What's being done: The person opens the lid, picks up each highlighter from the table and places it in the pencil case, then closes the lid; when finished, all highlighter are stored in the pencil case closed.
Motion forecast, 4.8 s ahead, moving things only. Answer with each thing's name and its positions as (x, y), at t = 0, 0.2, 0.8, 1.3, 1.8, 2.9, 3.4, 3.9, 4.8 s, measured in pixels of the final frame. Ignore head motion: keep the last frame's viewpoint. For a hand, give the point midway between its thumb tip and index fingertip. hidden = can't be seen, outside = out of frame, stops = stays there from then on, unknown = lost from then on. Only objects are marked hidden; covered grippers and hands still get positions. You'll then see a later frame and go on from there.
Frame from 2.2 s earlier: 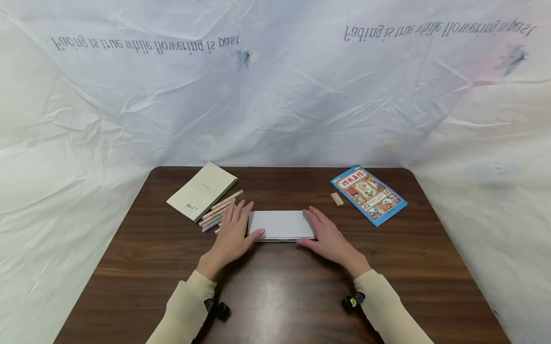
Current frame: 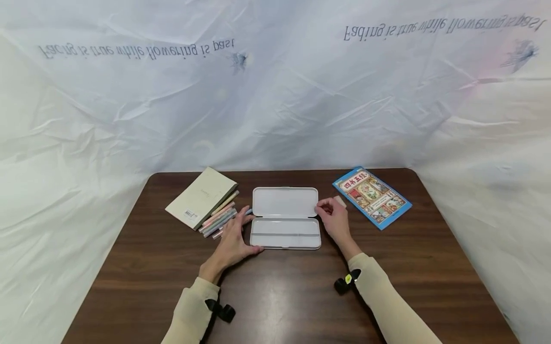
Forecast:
purple highlighter: hidden hidden hidden hidden (238, 224) (238, 224) (244, 222) (272, 231) (275, 240)
left hand: (256, 229) (256, 228) (256, 228) (256, 230) (222, 235) (225, 235) (228, 232) (256, 236) (261, 238)
right hand: (319, 207) (316, 210) (313, 226) stops

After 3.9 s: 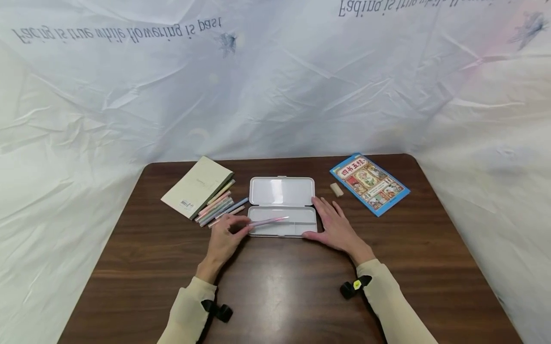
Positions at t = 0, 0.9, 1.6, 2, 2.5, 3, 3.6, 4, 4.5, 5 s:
peach highlighter: (229, 214) (229, 214) (229, 214) (228, 216) (226, 216) (233, 213) (268, 221) (271, 224) stops
left hand: (251, 226) (257, 228) (221, 219) (211, 223) (213, 224) (217, 220) (253, 222) (256, 224) (257, 224) (246, 219)

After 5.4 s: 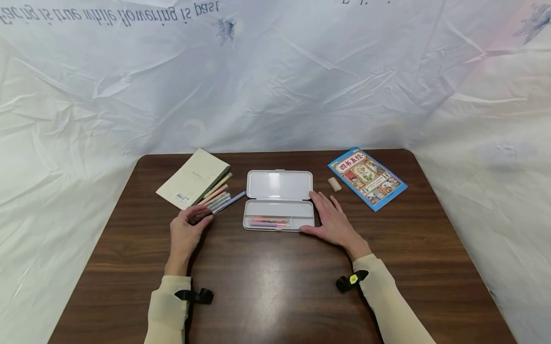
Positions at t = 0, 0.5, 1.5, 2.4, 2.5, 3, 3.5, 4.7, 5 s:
gray highlighter: (215, 207) (215, 209) (216, 207) (248, 212) (254, 212) (268, 218) stops
left hand: (210, 212) (200, 217) (200, 215) (236, 214) (242, 214) (256, 219) (256, 219) (224, 214) (222, 215)

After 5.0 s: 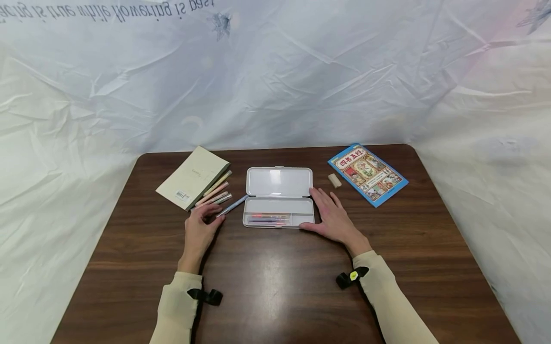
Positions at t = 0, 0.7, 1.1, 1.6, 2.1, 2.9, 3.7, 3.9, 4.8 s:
blue highlighter: (232, 206) (231, 205) (227, 202) (230, 200) (246, 202) (272, 207) (276, 210) stops
left hand: (222, 213) (219, 212) (214, 209) (216, 207) (230, 208) (258, 208) (262, 208) (260, 207) (211, 203)

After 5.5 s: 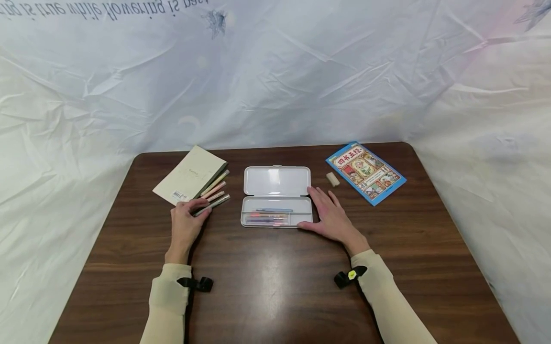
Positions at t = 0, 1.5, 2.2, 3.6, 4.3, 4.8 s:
pair of gray-green highlighters: (214, 202) (250, 202) (264, 203) (273, 203) stops
left hand: (208, 207) (247, 202) (261, 203) (248, 197) (202, 202) (202, 205)

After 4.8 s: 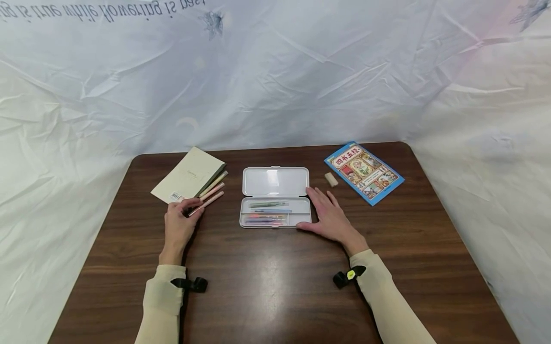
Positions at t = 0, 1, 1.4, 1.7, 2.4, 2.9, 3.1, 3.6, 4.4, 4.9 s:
pink highlighter: (208, 203) (210, 201) (222, 200) (238, 199) (271, 204) stops
left hand: (200, 206) (202, 205) (215, 202) (234, 201) (268, 206) (270, 205) (269, 205) (243, 194) (202, 199) (202, 200)

